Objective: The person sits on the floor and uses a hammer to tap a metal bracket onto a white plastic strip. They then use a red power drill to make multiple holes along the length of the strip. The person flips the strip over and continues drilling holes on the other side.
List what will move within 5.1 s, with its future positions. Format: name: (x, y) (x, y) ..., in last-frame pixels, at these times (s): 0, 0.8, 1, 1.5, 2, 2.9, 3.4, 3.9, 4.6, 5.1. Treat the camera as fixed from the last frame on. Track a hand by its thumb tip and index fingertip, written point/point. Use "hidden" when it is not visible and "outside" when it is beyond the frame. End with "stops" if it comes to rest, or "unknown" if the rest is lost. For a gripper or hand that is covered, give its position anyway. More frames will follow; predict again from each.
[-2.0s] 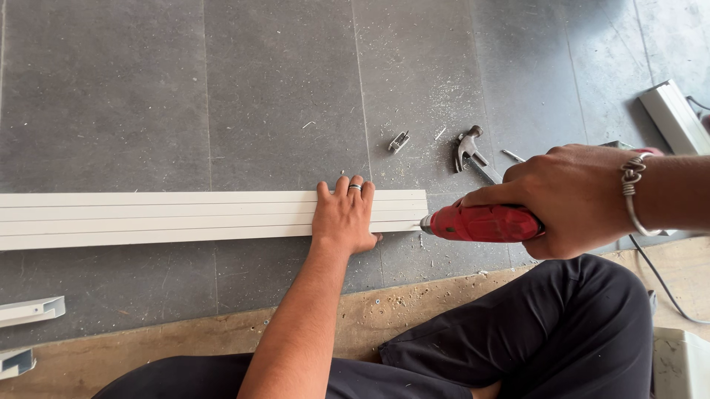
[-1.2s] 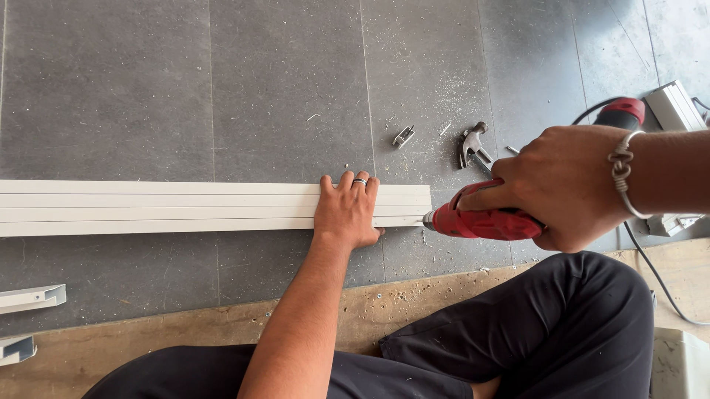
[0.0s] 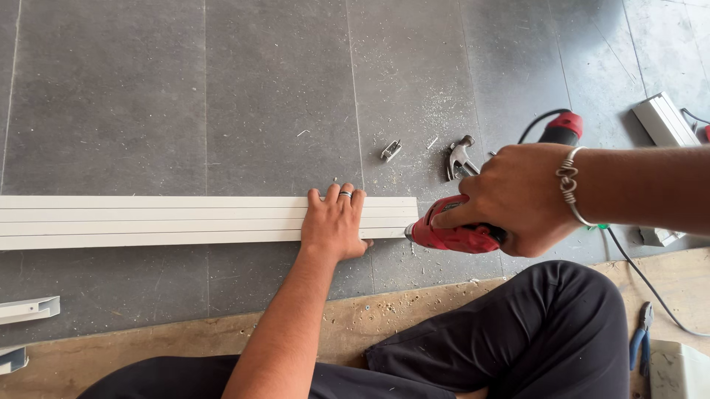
red corded power drill: (461, 228) (484, 209) (483, 211) (476, 215) (465, 212) (474, 208) (491, 195) (485, 195) (461, 189) (459, 197)
right hand: (509, 234)/(444, 222) (520, 235)/(467, 187) (520, 236)/(466, 188) (519, 237)/(459, 199) (518, 226)/(443, 205) (525, 216)/(446, 210) (524, 222)/(475, 174) (516, 222)/(475, 173) (504, 207)/(434, 177) (505, 218)/(441, 182)

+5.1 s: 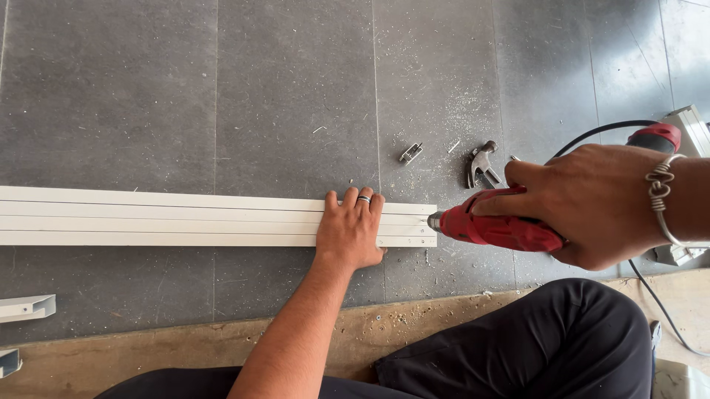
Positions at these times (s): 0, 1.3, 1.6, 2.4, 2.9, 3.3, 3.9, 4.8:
red corded power drill: (501, 225) (552, 225) (565, 230) (558, 247) (547, 248) (531, 248) (518, 246) (525, 239)
left hand: (378, 254)/(373, 199) (404, 257)/(397, 205) (409, 259)/(400, 208) (405, 267)/(398, 210) (394, 267)/(388, 210) (394, 267)/(388, 208) (391, 267)/(386, 209) (396, 267)/(395, 209)
right hand: (555, 254)/(480, 206) (589, 259)/(573, 243) (605, 269)/(587, 257) (613, 277)/(578, 255) (586, 287)/(543, 233) (570, 286)/(536, 230) (560, 286)/(529, 226) (563, 283)/(548, 236)

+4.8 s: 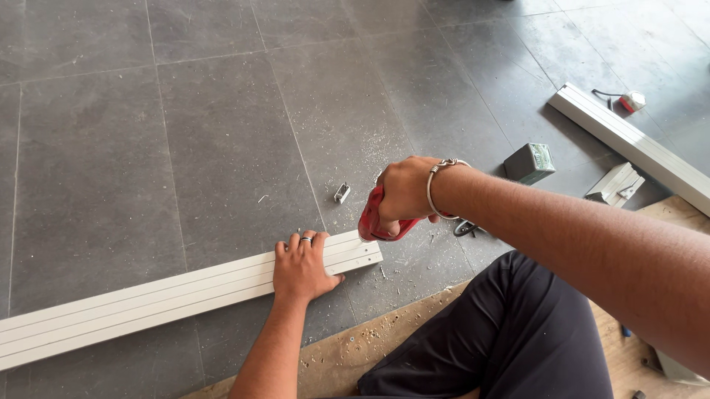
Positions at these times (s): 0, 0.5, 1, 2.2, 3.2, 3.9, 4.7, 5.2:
red corded power drill: (376, 216) (375, 220) (383, 222) (366, 217) (359, 217) stops
left hand: (338, 282)/(321, 236) (338, 282)/(320, 236) (331, 284)/(316, 238) (324, 276)/(311, 237) stops
right hand: (403, 235)/(400, 210) (407, 235)/(395, 215) (402, 245)/(383, 211) (394, 222)/(352, 211) (388, 221)/(349, 206) (391, 222)/(346, 215) (389, 225)/(345, 213) (387, 224)/(343, 209)

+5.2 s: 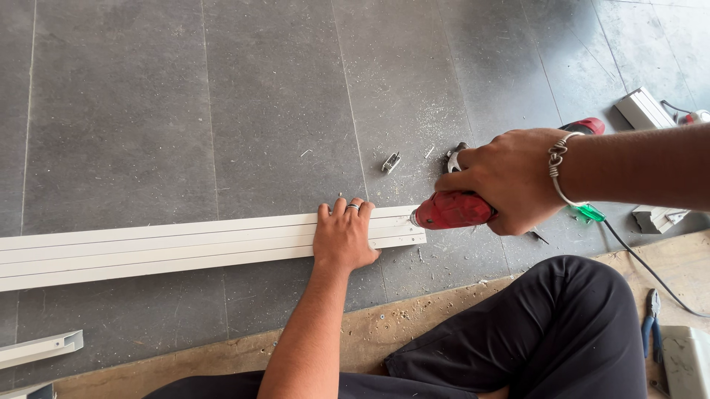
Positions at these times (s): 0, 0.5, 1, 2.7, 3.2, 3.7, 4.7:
red corded power drill: (456, 209) (465, 200) (478, 201) (511, 203) (529, 207) (547, 225) (468, 212)
left hand: (373, 256)/(364, 209) (378, 253)/(372, 207) (391, 254)/(383, 204) unknown
right hand: (498, 220)/(438, 191) (504, 227)/(457, 184) (516, 228)/(476, 193) (527, 218)/(516, 210) (548, 227)/(534, 219) (586, 248)/(546, 228) (504, 241)/(461, 192)

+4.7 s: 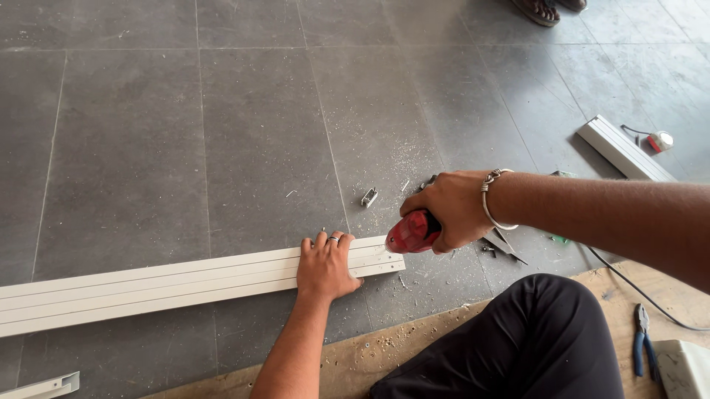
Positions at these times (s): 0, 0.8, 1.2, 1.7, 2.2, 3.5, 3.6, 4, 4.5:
red corded power drill: (414, 232) (442, 226) (443, 225) (421, 232) (450, 207) (414, 204) (412, 205) (417, 213) (415, 217)
left hand: (355, 285)/(346, 240) (368, 284)/(359, 239) (370, 283)/(360, 237) (360, 285)/(349, 238) stops
right hand: (443, 254)/(408, 215) (469, 243)/(448, 222) (461, 245)/(455, 226) (447, 255)/(413, 219) (466, 231)/(435, 188) (445, 215)/(400, 196) (443, 215)/(397, 197) (449, 221)/(399, 203) (449, 222)/(400, 212)

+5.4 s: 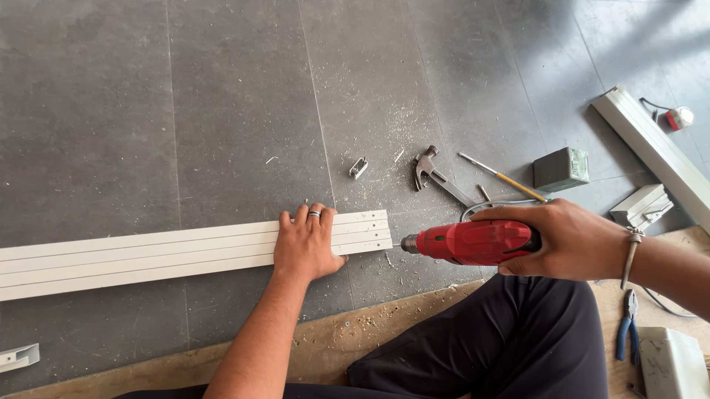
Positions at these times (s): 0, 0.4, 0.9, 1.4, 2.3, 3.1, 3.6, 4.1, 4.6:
red corded power drill: (479, 242) (477, 234) (479, 235) (474, 237) (442, 232) (436, 233) (437, 241) stops
right hand: (501, 274)/(468, 216) (495, 266)/(469, 211) (499, 265)/(472, 212) (491, 266)/(466, 213) (473, 253)/(422, 215) (468, 255)/(419, 216) (472, 257)/(424, 223) (481, 264)/(422, 225) (488, 254)/(421, 232)

